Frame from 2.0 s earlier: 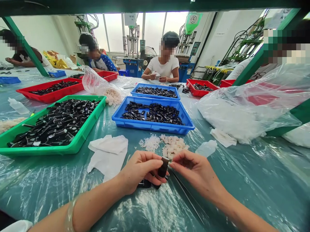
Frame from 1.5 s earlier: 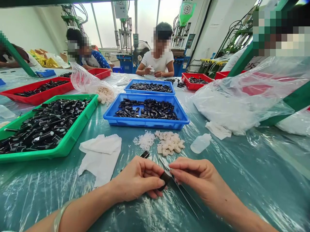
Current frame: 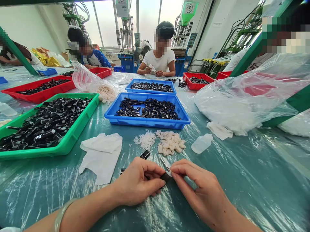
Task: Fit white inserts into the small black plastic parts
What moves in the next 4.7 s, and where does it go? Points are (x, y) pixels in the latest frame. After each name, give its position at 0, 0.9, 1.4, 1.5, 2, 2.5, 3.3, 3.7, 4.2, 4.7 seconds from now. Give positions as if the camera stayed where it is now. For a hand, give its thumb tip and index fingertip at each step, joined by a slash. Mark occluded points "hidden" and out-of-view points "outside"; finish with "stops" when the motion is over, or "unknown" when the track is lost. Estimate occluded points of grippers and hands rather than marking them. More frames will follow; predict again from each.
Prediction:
small black plastic part: (166, 177) (165, 176) (165, 178) (165, 179) (127, 130) hidden hidden hidden hidden hidden
small black plastic part: hidden hidden hidden hidden (153, 171) (153, 172) (159, 170) (166, 180) (165, 180) (163, 175)
small white insert: (169, 172) (168, 172) (148, 148) (144, 144) (128, 124) hidden hidden hidden hidden hidden
left hand: (167, 183)/(170, 183) (167, 183)/(170, 186) (165, 183)/(169, 190) (163, 184)/(166, 194) (130, 130)/(130, 128) (58, 102)/(59, 101) (152, 160)/(157, 162) (166, 176)/(166, 187) (172, 176)/(162, 183) (169, 174)/(162, 178)
right hand: (176, 172)/(170, 177) (174, 176)/(168, 177) (173, 178)/(167, 183) (174, 179)/(167, 184) (170, 177)/(165, 167) (167, 177)/(158, 173) (168, 171)/(159, 164) (172, 174)/(160, 169) (175, 174)/(165, 174) (178, 186)/(177, 181)

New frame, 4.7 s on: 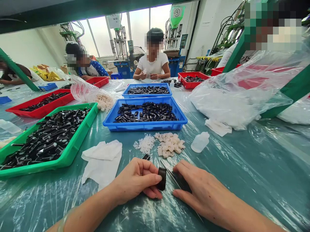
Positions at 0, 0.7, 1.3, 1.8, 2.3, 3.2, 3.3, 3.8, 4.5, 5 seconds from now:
small black plastic part: (162, 179) (162, 180) (160, 178) (161, 178) (165, 188) (167, 193) stops
translucent squeeze bottle: (200, 142) (200, 142) (200, 142) (198, 141) (182, 165) (180, 173) (180, 172) (180, 173) (182, 175) (182, 174)
left hand: (166, 177)/(161, 181) (167, 175)/(165, 180) (165, 174)/(164, 184) (167, 185)/(168, 182) (170, 197)/(171, 198) (170, 202)/(170, 208) (170, 202)/(169, 208) (169, 204)/(170, 207) (169, 204)/(170, 209) (169, 205)/(171, 206)
right hand: (179, 188)/(178, 183) (172, 185)/(156, 168) (195, 146)/(204, 126) (192, 145)/(193, 142) (192, 160)/(178, 155) (189, 167)/(176, 166) (190, 166)/(176, 165) (190, 167)/(177, 166) (193, 170)/(177, 168) (198, 179)/(177, 172)

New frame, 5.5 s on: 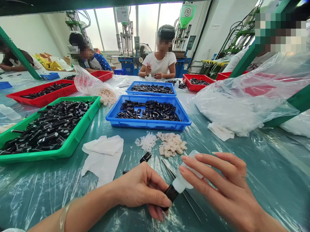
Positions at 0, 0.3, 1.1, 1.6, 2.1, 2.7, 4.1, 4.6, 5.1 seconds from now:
small black plastic part: (171, 194) (171, 194) (171, 195) (171, 195) (172, 196) (172, 196) (168, 185) (160, 168) (161, 173)
translucent squeeze bottle: (187, 174) (186, 173) (185, 174) (186, 176) (185, 175) (186, 173) (187, 163) (196, 147) (198, 147)
left hand: (173, 204)/(174, 207) (173, 203)/(174, 206) (172, 206)/(172, 210) (173, 206)/(171, 210) (175, 206)/(173, 211) (173, 205)/(173, 210) (172, 196)/(175, 194) (166, 178)/(168, 174) (167, 182)/(169, 173)
right hand: (199, 179)/(181, 170) (199, 179)/(183, 169) (196, 167)/(183, 167) (196, 169)/(182, 169) (195, 167)/(183, 167) (196, 166)/(182, 165) (193, 161)/(183, 152) (190, 152)/(192, 146) (191, 150)/(194, 143)

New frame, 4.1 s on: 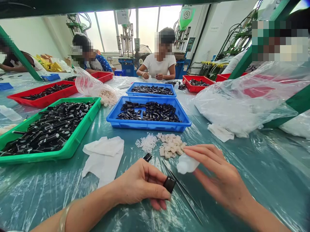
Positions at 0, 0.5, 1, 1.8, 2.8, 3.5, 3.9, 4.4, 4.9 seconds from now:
small black plastic part: (169, 186) (161, 169) (161, 174) (162, 176) (163, 170) (163, 170) (163, 169) (163, 169) (165, 180)
translucent squeeze bottle: (187, 164) (197, 148) stops
left hand: (173, 197)/(176, 195) (167, 179)/(169, 175) (168, 183)/(170, 174) (167, 183)/(170, 176) (171, 183)/(173, 178) (171, 178)/(172, 176) (170, 179)/(173, 175) (170, 179)/(172, 176) (169, 190)/(173, 180)
right hand: (194, 162)/(183, 154) (190, 153)/(192, 147) (192, 151)/(194, 144) (202, 152)/(214, 132) (179, 162)/(172, 160) (180, 162)/(181, 169) (178, 165)/(175, 166) (178, 167)/(178, 166) (180, 168)/(170, 163)

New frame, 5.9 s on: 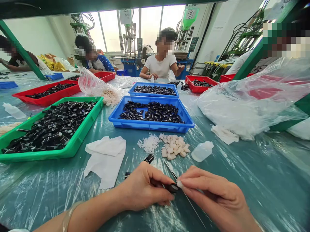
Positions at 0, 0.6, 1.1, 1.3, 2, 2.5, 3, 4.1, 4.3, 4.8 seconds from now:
small black plastic part: (172, 188) (172, 190) (170, 190) (170, 190) (173, 192) (173, 188) (167, 176) (150, 155) (153, 161) (161, 171)
small white insert: (180, 184) (176, 187) (173, 185) (173, 185) (176, 188) (175, 186) (169, 171) (151, 150) (154, 154) (162, 166)
left hand: (176, 199)/(181, 196) (175, 202)/(184, 200) (173, 200)/(171, 208) (172, 200)/(171, 207) (176, 201)/(177, 210) (177, 200)/(181, 199) (172, 184)/(174, 184) (156, 162)/(157, 164) (158, 169)/(161, 167) (166, 179)/(165, 181)
right hand: (184, 188)/(178, 188) (183, 192)/(171, 191) (179, 190)/(166, 187) (180, 189)/(166, 187) (182, 191)/(173, 194) (185, 189)/(178, 178) (182, 185)/(175, 170) (155, 154)/(156, 160) (154, 157)/(156, 158) (171, 162)/(168, 168)

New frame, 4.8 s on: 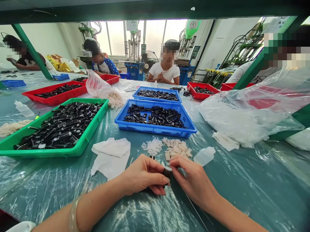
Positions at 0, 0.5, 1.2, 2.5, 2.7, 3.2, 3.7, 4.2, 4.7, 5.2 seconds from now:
small black plastic part: (167, 173) (172, 184) (174, 188) (171, 184) (171, 184) (170, 184) (170, 180) (100, 141) (91, 149) hidden
small white insert: (168, 168) (175, 181) (177, 185) (174, 180) (173, 180) (172, 179) hidden hidden hidden hidden
white wiping tissue: (111, 156) (111, 156) (111, 156) (111, 156) (111, 156) (111, 156) (111, 156) (111, 156) (111, 162) (111, 189)
left hand: (173, 180)/(170, 183) (177, 193)/(178, 193) (177, 198)/(180, 197) (175, 193)/(180, 194) (174, 192)/(178, 195) (173, 190)/(175, 196) (175, 187)/(175, 192) (105, 143)/(109, 145) (96, 151)/(101, 151) (117, 170)/(118, 173)
right hand: (176, 165)/(172, 171) (184, 179)/(182, 184) (181, 178)/(181, 183) (178, 185)/(172, 181) (178, 185)/(170, 181) (177, 184)/(169, 180) (177, 185)/(169, 179) (142, 167)/(134, 160) (108, 155)/(112, 157) (107, 186)/(99, 190)

